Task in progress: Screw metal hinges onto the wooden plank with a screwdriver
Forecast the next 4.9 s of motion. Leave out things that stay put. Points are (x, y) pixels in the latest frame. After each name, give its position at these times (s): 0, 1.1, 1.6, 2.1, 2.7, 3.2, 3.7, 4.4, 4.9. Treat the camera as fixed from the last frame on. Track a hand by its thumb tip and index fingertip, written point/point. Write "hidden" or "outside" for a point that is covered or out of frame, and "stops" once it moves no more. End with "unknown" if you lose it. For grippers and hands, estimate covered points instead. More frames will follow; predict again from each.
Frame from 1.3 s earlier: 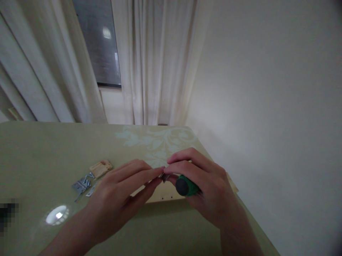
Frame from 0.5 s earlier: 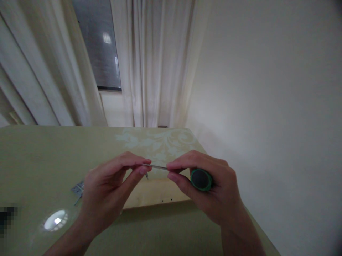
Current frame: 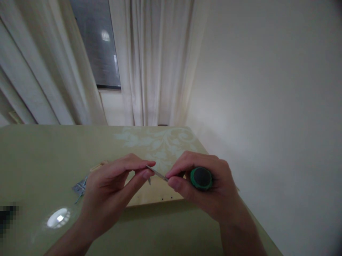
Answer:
green-handled screwdriver: (200, 178) (199, 172) (197, 172) (196, 179) (196, 187) (196, 183) (200, 175) (192, 205) (180, 193)
small metal hinge: (158, 174) (156, 175) (155, 176) (152, 169) (154, 170) (158, 171) (165, 181) (171, 202) (168, 199)
small silver screw: (149, 180) (142, 175) (144, 189) (143, 181) (146, 181) hidden hidden hidden hidden
left hand: (149, 172)/(154, 167) (140, 181)/(139, 167) (143, 176)/(142, 174) (144, 167)/(140, 165) (145, 172)/(141, 167) (145, 174)/(142, 170) (148, 190)/(156, 194) (168, 201)/(169, 206) (161, 185)/(160, 189)
right hand: (169, 184)/(169, 182) (170, 178)/(171, 178) (165, 182)/(168, 175) (165, 176)/(161, 174) (168, 181)/(163, 179) (171, 175)/(169, 176) (176, 168)/(179, 175) (173, 203)/(174, 202) (170, 200)/(170, 197)

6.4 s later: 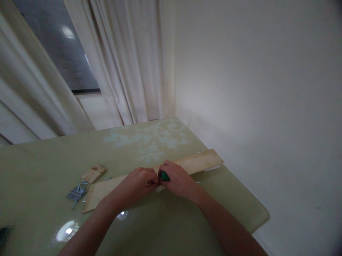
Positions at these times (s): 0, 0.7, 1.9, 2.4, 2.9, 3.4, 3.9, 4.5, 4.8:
green-handled screwdriver: (164, 176) (161, 158) (153, 162) (150, 169) (147, 168) (145, 175) (150, 170) (150, 172) (144, 176)
left hand: (155, 184)/(155, 190) (156, 187)/(159, 182) (154, 185)/(155, 176) (154, 184)/(156, 178) (157, 186)/(156, 181) (158, 187)/(156, 181) (157, 186)/(156, 182) (157, 186)/(156, 187) (157, 186)/(156, 187)
right hand: (160, 181)/(160, 179) (150, 137)/(150, 141) (146, 140)/(147, 145) (138, 152)/(140, 158) (137, 153)/(138, 160) (133, 152)/(130, 164) (147, 156)/(130, 151) (147, 165)/(132, 151) (133, 175)/(130, 162)

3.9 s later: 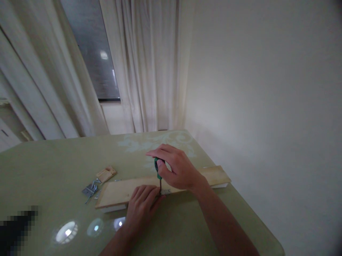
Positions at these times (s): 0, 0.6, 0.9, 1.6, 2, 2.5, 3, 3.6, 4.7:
green-handled screwdriver: (160, 175) (159, 177) (154, 180) (156, 178) (159, 176) (160, 174) (158, 175) (158, 175) (161, 175)
right hand: (158, 162)/(145, 157) (157, 170)/(146, 156) (146, 177)/(143, 166) (147, 169)/(150, 161) (150, 166)/(149, 155) (153, 164)/(151, 151) (156, 163)/(149, 150) (161, 164)/(148, 153) (159, 165)/(150, 155)

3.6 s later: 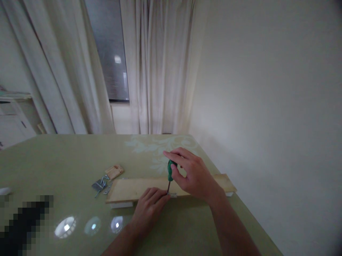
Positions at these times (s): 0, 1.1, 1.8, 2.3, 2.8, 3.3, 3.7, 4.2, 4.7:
right hand: (173, 166)/(162, 154) (171, 167)/(162, 157) (162, 170)/(162, 153) (165, 169)/(163, 152) (172, 168)/(163, 150) (172, 170)/(165, 153) (168, 170)/(163, 152) (167, 168)/(169, 165) (164, 166)/(171, 164)

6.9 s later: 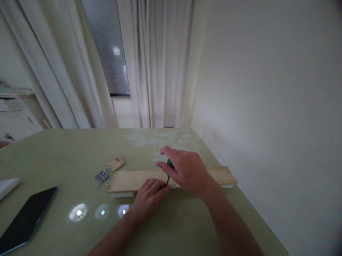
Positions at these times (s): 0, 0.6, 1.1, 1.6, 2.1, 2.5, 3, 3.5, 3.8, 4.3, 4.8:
right hand: (163, 163)/(162, 158) (163, 161)/(164, 153) (164, 168)/(157, 153) (170, 163)/(164, 148) (169, 164)/(160, 154) (165, 161)/(162, 148) (167, 165)/(161, 147) (170, 163)/(167, 147) (160, 161)/(168, 159) (158, 159)/(167, 157) (161, 155)/(166, 157)

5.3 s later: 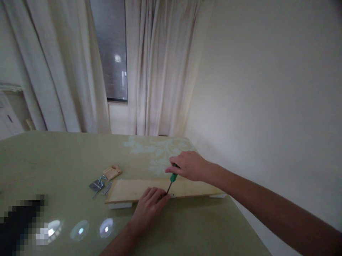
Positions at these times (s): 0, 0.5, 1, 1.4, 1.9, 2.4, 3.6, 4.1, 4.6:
green-handled screwdriver: (173, 178) (172, 180) (170, 179) (168, 184) (171, 183) (171, 180) (172, 181) (189, 181) (187, 188)
left hand: (165, 199)/(170, 196) (162, 198)/(169, 196) (163, 198)/(169, 196) (163, 197)/(169, 196) (163, 198)/(169, 195) (164, 197)/(169, 195) (167, 197)/(169, 196) (110, 173)/(108, 175) (95, 188)/(93, 196)
right hand: (167, 170)/(175, 167) (174, 183)/(169, 168) (171, 182)/(171, 170) (171, 180)/(171, 179) (176, 180)/(172, 179) (176, 179)/(174, 176) (177, 182)/(175, 178) (193, 185)/(188, 184) (189, 191)/(187, 189)

